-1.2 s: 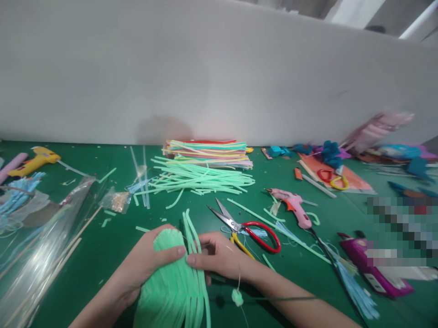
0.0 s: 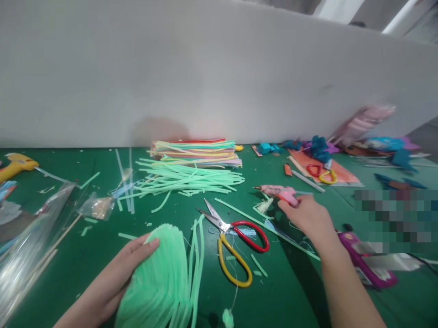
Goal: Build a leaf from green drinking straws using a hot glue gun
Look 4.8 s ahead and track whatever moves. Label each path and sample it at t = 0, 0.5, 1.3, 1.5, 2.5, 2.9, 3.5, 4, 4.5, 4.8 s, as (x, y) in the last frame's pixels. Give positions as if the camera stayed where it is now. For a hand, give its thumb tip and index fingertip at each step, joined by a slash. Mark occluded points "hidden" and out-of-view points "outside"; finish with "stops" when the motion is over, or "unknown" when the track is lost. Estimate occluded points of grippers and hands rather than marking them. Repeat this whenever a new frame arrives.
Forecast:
green pipe-cleaner leaf: (159, 282) (156, 287) (153, 291) (154, 291) (153, 292) (154, 292) (155, 293) (155, 293) (156, 290) (157, 290)
pink hot glue gun: (282, 194) (221, 209) (214, 217) (214, 217) (214, 217) (214, 217) (214, 216) (215, 217) stops
left hand: (167, 239)/(167, 236) (170, 253)/(170, 234) (169, 251)/(171, 243) (169, 251)/(171, 243) (169, 249)/(172, 244) (170, 251)/(172, 244) (172, 252)/(174, 243) (172, 250)/(173, 244) (173, 254)/(171, 246) (173, 254)/(171, 240)
right hand: (281, 200)/(294, 202) (224, 219)/(234, 220) (223, 227)/(231, 230) (224, 227)/(233, 231) (222, 226)/(233, 231) (223, 226)/(235, 232) (223, 226)/(234, 232) (224, 226)/(235, 232) (224, 225)/(233, 229) (223, 225)/(233, 229)

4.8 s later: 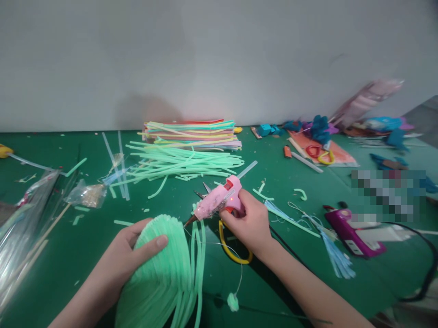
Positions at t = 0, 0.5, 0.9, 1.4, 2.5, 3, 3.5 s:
pink hot glue gun: (220, 198) (219, 198) (219, 198) (219, 198) (225, 194) (254, 179) (257, 182)
left hand: (173, 239)/(170, 225) (173, 236)/(172, 225) (173, 235)/(170, 224) (170, 238)/(168, 223) (167, 236)/(166, 222) (168, 248)/(165, 226) (170, 250)/(169, 227)
right hand: (224, 207)/(234, 211) (224, 207)/(234, 211) (224, 208)/(235, 211) (224, 208)/(234, 211) (229, 201)/(238, 201) (249, 180)/(254, 181) (195, 244)/(194, 240)

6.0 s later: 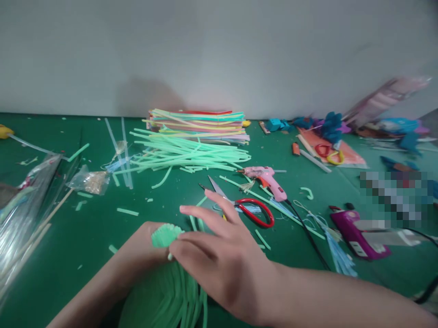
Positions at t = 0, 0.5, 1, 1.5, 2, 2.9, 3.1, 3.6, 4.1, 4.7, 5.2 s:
left hand: (183, 245)/(167, 249) (183, 248)/(169, 250) (189, 247)/(179, 243) (187, 249)/(179, 245) (189, 249)/(178, 245) (192, 251)/(177, 252) (188, 241)/(181, 246) (187, 246)/(180, 252) (191, 256)/(177, 249) (190, 245)/(177, 241) (191, 257)/(183, 239)
right hand: (187, 247)/(179, 257) (184, 273)/(174, 254) (188, 230)/(204, 245) (190, 220)/(202, 224) (181, 257)/(203, 261) (188, 253)/(188, 258) (182, 260)/(187, 257) (181, 274)/(191, 260) (183, 240)/(197, 252) (194, 269)/(197, 237) (195, 281)/(193, 244)

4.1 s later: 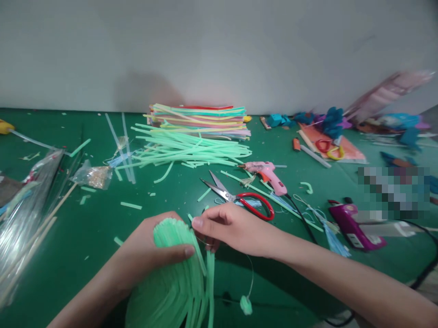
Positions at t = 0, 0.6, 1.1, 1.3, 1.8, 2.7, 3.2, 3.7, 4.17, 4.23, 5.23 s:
green pipe-cleaner leaf: (168, 282) (169, 277) (170, 283) (167, 283) (167, 282) (171, 281) (172, 283) (161, 270) (160, 271) (160, 270) (62, 228)
left hand: (195, 246)/(181, 240) (194, 236)/(180, 233) (195, 246)/(186, 231) (194, 244)/(186, 234) (195, 242)/(189, 229) (193, 227)/(185, 235) (191, 226)/(185, 239) (179, 226)/(182, 214) (182, 222)/(186, 213) (183, 222)/(186, 213) (29, 212)/(45, 209)
right hand: (188, 230)/(201, 242) (198, 258)/(200, 228) (200, 269)/(196, 235) (198, 268)/(196, 234) (204, 210)/(210, 209) (186, 245)/(196, 247) (185, 245)/(192, 241) (191, 220)/(195, 225) (187, 225)/(192, 224) (187, 225)/(192, 224) (192, 211)/(192, 275)

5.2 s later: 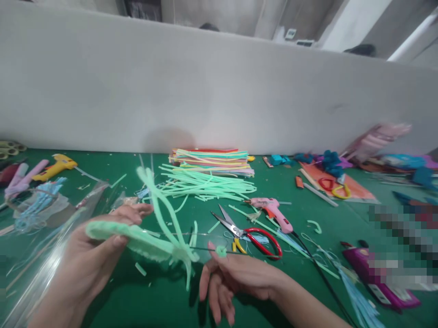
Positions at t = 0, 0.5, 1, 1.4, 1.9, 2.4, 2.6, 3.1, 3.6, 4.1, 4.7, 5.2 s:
green pipe-cleaner leaf: (140, 240) (143, 241) (163, 239) (190, 221) (165, 227) (166, 228) (166, 230) stops
right hand: (207, 240)/(206, 302) (197, 275)/(195, 269) (205, 253)/(211, 262) (211, 235)/(213, 245) (202, 247)/(209, 250) (200, 248)/(209, 251) (200, 246)/(208, 254) (208, 242)/(208, 258) (200, 256)/(207, 254) (206, 247)/(210, 255) (207, 250)/(207, 235) (205, 252)/(202, 241)

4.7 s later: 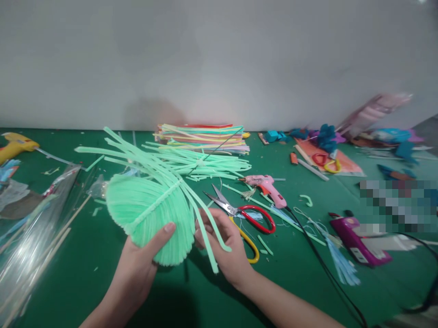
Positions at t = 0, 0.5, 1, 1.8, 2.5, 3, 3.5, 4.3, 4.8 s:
green pipe-cleaner leaf: (152, 215) (150, 217) (155, 217) (170, 224) (166, 227) (163, 227) (162, 225) (160, 225) (158, 223)
left hand: (176, 229)/(176, 223) (178, 230)/(178, 224) (180, 232)/(180, 227) (183, 230)/(179, 227) (180, 221)/(170, 207) (177, 218)/(162, 201) (175, 217)/(161, 200) (165, 216)/(168, 208) (170, 227)/(163, 217)
right hand: (198, 233)/(197, 217) (195, 235)/(193, 223) (197, 233)/(198, 219) (204, 229)/(209, 211) (204, 217)/(198, 216) (204, 219)/(202, 217) (203, 227)/(204, 223) (204, 238)/(210, 233) (195, 250)/(204, 252)

